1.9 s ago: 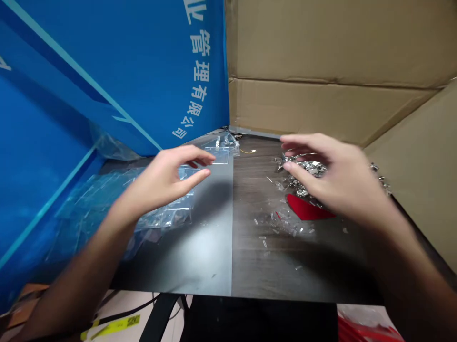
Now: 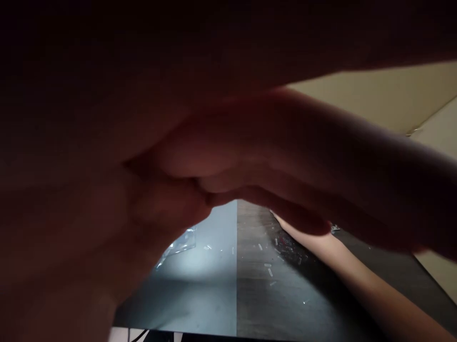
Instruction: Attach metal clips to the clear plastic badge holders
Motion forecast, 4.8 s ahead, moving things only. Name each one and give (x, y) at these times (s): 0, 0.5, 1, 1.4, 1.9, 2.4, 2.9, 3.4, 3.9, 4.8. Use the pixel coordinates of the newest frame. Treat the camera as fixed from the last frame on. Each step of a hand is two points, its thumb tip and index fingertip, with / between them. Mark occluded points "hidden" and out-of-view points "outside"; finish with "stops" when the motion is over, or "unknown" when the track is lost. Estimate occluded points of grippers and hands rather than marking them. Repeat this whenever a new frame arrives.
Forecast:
clear plastic badge holder: hidden hidden hidden hidden hidden (194, 183) (245, 192) (248, 199) (243, 193) (249, 200)
metal badge clip: hidden hidden hidden hidden hidden (275, 197) (256, 205) (253, 208) (253, 200) (272, 205)

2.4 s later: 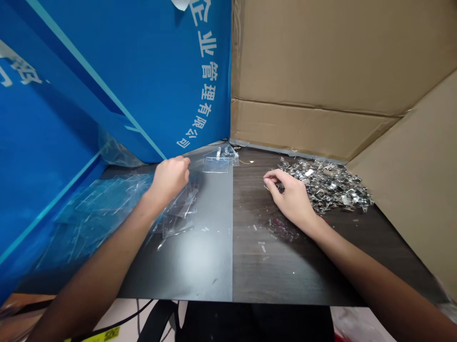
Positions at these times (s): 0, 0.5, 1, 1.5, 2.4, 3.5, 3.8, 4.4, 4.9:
clear plastic badge holder: (190, 171) (240, 177) (242, 183) (237, 178) (242, 184) (233, 188) (234, 188) (236, 189) (239, 190)
metal badge clip: (268, 181) (250, 189) (247, 192) (247, 185) (264, 188) (249, 188) (245, 188) (248, 192) (250, 192)
left hand: (184, 170)/(188, 170) (235, 181)/(229, 180) (244, 190)/(238, 182) (241, 185)/(229, 163) (246, 188)/(238, 174) (238, 180)/(232, 169) (237, 179)/(231, 169) (239, 185)/(230, 172) (247, 186)/(236, 178)
right hand: (268, 181)/(265, 183) (253, 190)/(250, 193) (249, 191)/(249, 199) (247, 184)/(244, 191) (254, 185)/(254, 188) (252, 188)/(240, 181) (248, 189)/(241, 185) (247, 192)/(249, 197) (246, 195)/(246, 199)

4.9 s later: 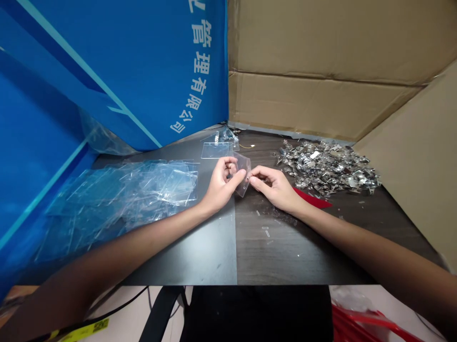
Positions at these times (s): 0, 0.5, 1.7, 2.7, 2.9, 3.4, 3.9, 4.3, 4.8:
clear plastic badge holder: (240, 175) (239, 172) (240, 167) (246, 173) (245, 170) (202, 142) (206, 146) (214, 149) (211, 149)
metal badge clip: (252, 177) (255, 176) (254, 176) (269, 176) (265, 172) (228, 148) (204, 133) (212, 136) (212, 137)
left hand: (248, 170)/(236, 163) (248, 170)/(233, 158) (246, 174)/(229, 155) (238, 168)/(239, 170) (237, 164)/(234, 166) (203, 148)/(193, 130) (205, 153)/(204, 147) (211, 158)/(211, 152) (187, 177)/(187, 166)
right hand: (248, 179)/(247, 185) (250, 179)/(248, 182) (250, 181)/(242, 177) (258, 181)/(242, 172) (254, 176)/(244, 164) (254, 173)/(253, 161) (257, 176)/(252, 170) (264, 171)/(256, 168) (285, 162)/(285, 164)

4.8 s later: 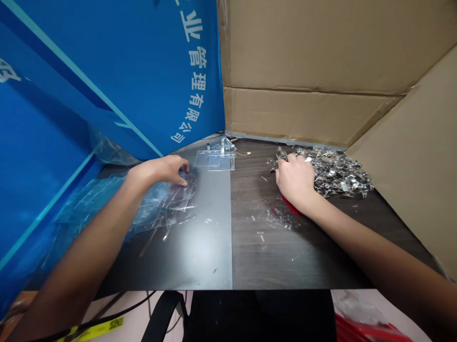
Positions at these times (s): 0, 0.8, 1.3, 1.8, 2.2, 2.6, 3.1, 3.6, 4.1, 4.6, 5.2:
clear plastic badge holder: hidden (185, 186) (202, 190) (236, 173) (241, 177) (241, 185) (241, 185) (232, 182) (234, 188) (233, 184) (233, 182)
metal badge clip: hidden hidden (257, 166) (249, 184) (251, 183) (258, 187) (257, 192) (246, 180) (254, 186) (255, 189) (248, 187)
left hand: (186, 184)/(186, 174) (181, 191)/(186, 182) (206, 178)/(194, 172) (233, 178)/(223, 166) (233, 181)/(229, 168) (230, 185)/(242, 186) (243, 190)/(234, 178) (231, 182)/(228, 167) (235, 181)/(227, 165) stops
right hand: (280, 169)/(280, 170) (276, 173)/(271, 175) (261, 168)/(254, 166) (244, 181)/(247, 184) (247, 184)/(246, 186) (254, 180)/(250, 187) (249, 186)/(247, 192) (251, 183)/(241, 179) (244, 189)/(242, 189) (239, 192)/(237, 189) (239, 194)/(239, 186)

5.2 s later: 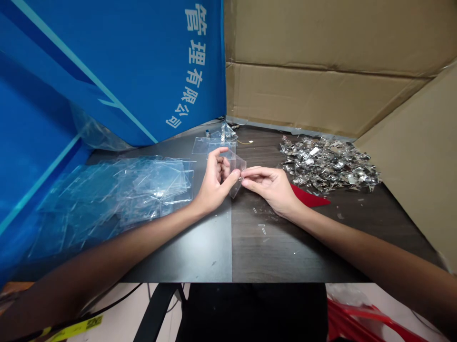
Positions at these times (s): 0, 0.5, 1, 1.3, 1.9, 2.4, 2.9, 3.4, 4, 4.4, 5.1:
clear plastic badge holder: (233, 172) (230, 167) (231, 167) (230, 167) (235, 171) (215, 138) (214, 140) stops
metal badge clip: (249, 178) (254, 177) (253, 177) (254, 179) (257, 180) (240, 163) (224, 147) (209, 132) stops
clear plastic badge holder: hidden hidden hidden hidden hidden hidden hidden hidden (177, 178) (176, 175) (247, 186)
left hand: (240, 171)/(228, 151) (244, 176)/(222, 144) (246, 176)/(221, 146) (247, 176)/(220, 146) (229, 167)/(225, 149) (203, 140)/(200, 130) (209, 147)/(209, 150) (186, 164)/(189, 159) (172, 189)/(186, 168) (181, 169)/(185, 162) (240, 191)/(239, 180)
right hand: (241, 185)/(241, 176) (243, 181)/(241, 167) (241, 186)/(241, 168) (242, 182)/(241, 170) (246, 180)/(246, 167) (255, 172)/(253, 160) (281, 156)/(273, 152) (304, 151)/(296, 153) (303, 153)/(292, 151) (302, 155)/(294, 156) (303, 152)/(297, 152)

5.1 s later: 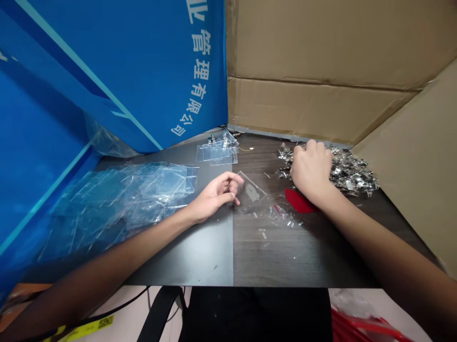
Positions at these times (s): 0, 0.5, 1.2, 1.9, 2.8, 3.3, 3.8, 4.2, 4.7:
clear plastic badge holder: (248, 191) (241, 194) (234, 200) (232, 202) (229, 195) (237, 192) (239, 193) (239, 190) (232, 188)
metal badge clip: hidden hidden (294, 146) (253, 183) (248, 186) (245, 186) (247, 185) (250, 187) (252, 184)
left hand: (241, 196)/(240, 186) (240, 200)/(228, 196) (238, 210)/(238, 196) (245, 204)/(230, 201) (249, 213)/(225, 196) (242, 202)/(240, 195) (233, 195)/(249, 194) (237, 197)/(250, 194) (222, 193)/(239, 186)
right hand: (301, 158)/(296, 158) (295, 155)/(295, 154) (296, 148)/(293, 143) (249, 177)/(247, 176) (244, 187)/(244, 182) (245, 186)/(242, 185) (248, 186)/(244, 185) (245, 184)/(249, 190) (243, 189)/(246, 183)

